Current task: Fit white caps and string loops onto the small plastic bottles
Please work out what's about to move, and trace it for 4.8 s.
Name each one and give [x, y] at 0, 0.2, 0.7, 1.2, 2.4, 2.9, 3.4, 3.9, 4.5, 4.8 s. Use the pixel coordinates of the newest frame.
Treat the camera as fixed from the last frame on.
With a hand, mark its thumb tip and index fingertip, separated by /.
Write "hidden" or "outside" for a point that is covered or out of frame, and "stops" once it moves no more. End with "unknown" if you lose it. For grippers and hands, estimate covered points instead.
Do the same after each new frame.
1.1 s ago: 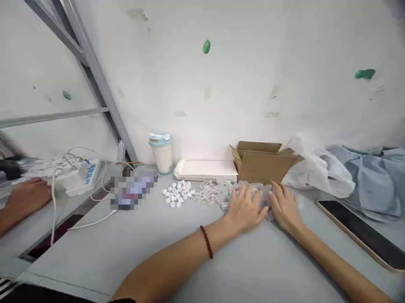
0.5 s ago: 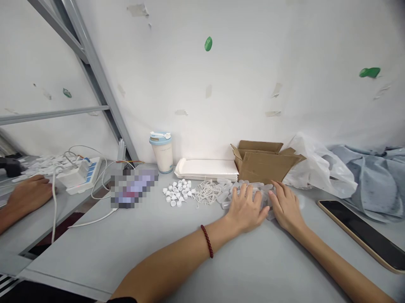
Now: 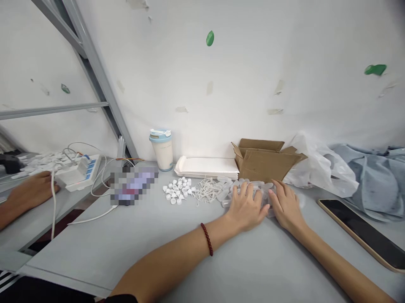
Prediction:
left hand: [269, 207]/[258, 196] [270, 207]/[258, 196] [272, 210]/[262, 197] [223, 189]/[225, 189] [206, 177]/[204, 180] [206, 178]/[205, 183] [203, 180]/[204, 183] [205, 179]/[200, 181] [206, 182]/[204, 183] [207, 184]/[209, 186]
right hand: [271, 191]/[269, 182] [271, 192]/[270, 182] [271, 192]/[269, 183] [271, 195]/[268, 182] [254, 216]/[248, 206] [289, 234]/[277, 219] [296, 217]/[294, 209] [324, 203]/[318, 203] [310, 207]/[297, 201] [313, 211]/[309, 209]

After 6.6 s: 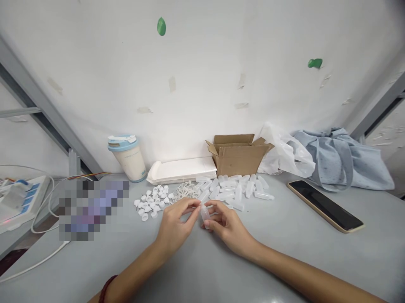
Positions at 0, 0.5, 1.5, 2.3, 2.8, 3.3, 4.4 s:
small translucent plastic bottle: [205, 214] [207, 215] [199, 232] [148, 246] stops
small translucent plastic bottle: hidden hidden hidden hidden hidden [240, 203] [244, 214]
white string loop: [202, 202] [204, 208] [198, 213] [155, 222] hidden hidden [158, 221]
left hand: [199, 208]/[202, 207] [204, 207]/[204, 215] [201, 239]/[202, 223] [145, 258]/[156, 235] [171, 207]/[176, 203] [197, 194]/[197, 196] [184, 174]/[181, 178]
right hand: [205, 222]/[203, 207] [207, 221]/[206, 210] [203, 228]/[207, 223] [207, 215]/[212, 222] [218, 206]/[214, 209] [217, 208]/[209, 208] [217, 210]/[206, 211]

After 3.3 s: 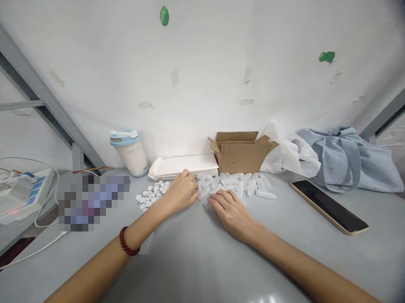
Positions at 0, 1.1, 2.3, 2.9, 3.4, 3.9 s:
small translucent plastic bottle: hidden hidden [202, 211] [207, 214] [207, 227] [202, 229]
small translucent plastic bottle: [239, 200] [244, 211] [242, 218] stops
white string loop: hidden [181, 173] [199, 207] stops
left hand: [197, 190]/[197, 192] [184, 170]/[181, 174] [199, 209]/[199, 209] [194, 207]/[196, 190] [204, 214]/[209, 221] [192, 224]/[199, 208]
right hand: [216, 205]/[208, 204] [216, 207]/[206, 207] [211, 218]/[207, 217] [210, 216]/[204, 204] [207, 224]/[203, 212] [205, 225]/[201, 216]

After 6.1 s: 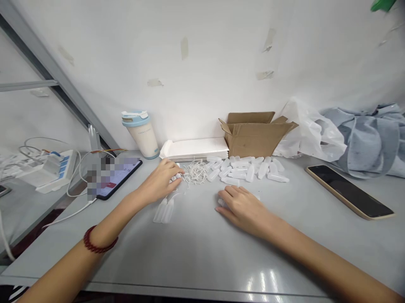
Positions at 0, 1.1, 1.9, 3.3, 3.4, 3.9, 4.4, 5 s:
small translucent plastic bottle: [223, 202] [218, 199] [218, 199] [216, 198] [211, 203] [176, 215] [173, 211] [173, 208]
white string loop: hidden [197, 185] [209, 189] [215, 190] [212, 192] [184, 196] [185, 193] [183, 193]
left hand: [183, 178]/[185, 175] [202, 187]/[201, 188] [211, 197]/[214, 197] [212, 210]/[218, 197] [210, 211]/[215, 198] [174, 227]/[183, 208] [171, 222]/[182, 200] [178, 180]/[185, 178]
right hand: [220, 207]/[222, 203] [216, 204]/[211, 196] [216, 206]/[210, 195] [213, 203]/[214, 197] [212, 201]/[213, 198] [223, 188]/[224, 193] [230, 183]/[234, 189] [246, 187]/[252, 184]

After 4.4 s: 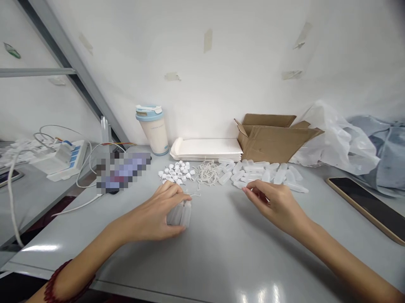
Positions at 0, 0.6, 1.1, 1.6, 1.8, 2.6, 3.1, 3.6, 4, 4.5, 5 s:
small translucent plastic bottle: [270, 208] [270, 208] [259, 206] [228, 207] [231, 205] [236, 202] [235, 208] [235, 213] [232, 213] [228, 212] [194, 216]
white string loop: hidden hidden [190, 165] [221, 194] [221, 193] [229, 192] [229, 193] [228, 193] [227, 193] [226, 193] [199, 195]
left hand: [180, 225]/[192, 203] [189, 181]/[195, 179] [191, 165]/[193, 167] [216, 197]/[221, 200] [218, 200]/[224, 201] [226, 214]/[235, 196] [231, 220]/[236, 194] [230, 218]/[238, 203] [229, 219]/[239, 204] [226, 218]/[235, 201] [191, 225]/[197, 207]
right hand: [247, 189]/[249, 196] [261, 195]/[266, 191] [256, 208]/[257, 209] [229, 216]/[225, 209] [230, 210]/[226, 205] [236, 206]/[228, 191] [234, 199]/[225, 196] [231, 202]/[222, 201] [230, 202]/[225, 198] [229, 207]/[217, 200] [237, 198]/[231, 200]

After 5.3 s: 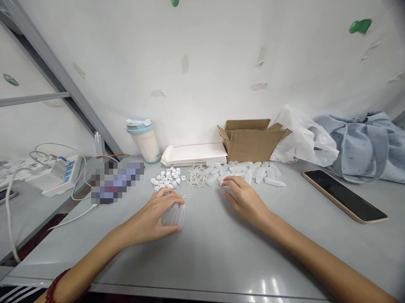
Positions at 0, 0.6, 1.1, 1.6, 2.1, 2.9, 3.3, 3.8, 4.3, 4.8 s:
small translucent plastic bottle: [229, 188] [229, 190] [224, 198] [222, 199] [222, 200] [221, 200] [222, 200] [222, 198] [213, 207] [216, 202]
white string loop: hidden hidden hidden hidden hidden [185, 175] [180, 176] [192, 182] [205, 198] [208, 193]
left hand: [177, 224]/[184, 207] [185, 184]/[188, 183] [181, 175]/[182, 177] [185, 180]/[188, 174] [185, 187]/[187, 189] [183, 176]/[186, 177] [176, 179]/[180, 180] [188, 181]/[188, 185] [201, 199]/[207, 200] [203, 204]/[213, 199]
right hand: [228, 191]/[220, 188] [232, 193]/[224, 188] [227, 200]/[219, 197] [225, 202]/[219, 198] [227, 203]/[220, 202] [226, 203]/[218, 201] [227, 203]/[219, 202] [219, 198]/[215, 192] [213, 211]/[208, 199] [217, 206]/[210, 197]

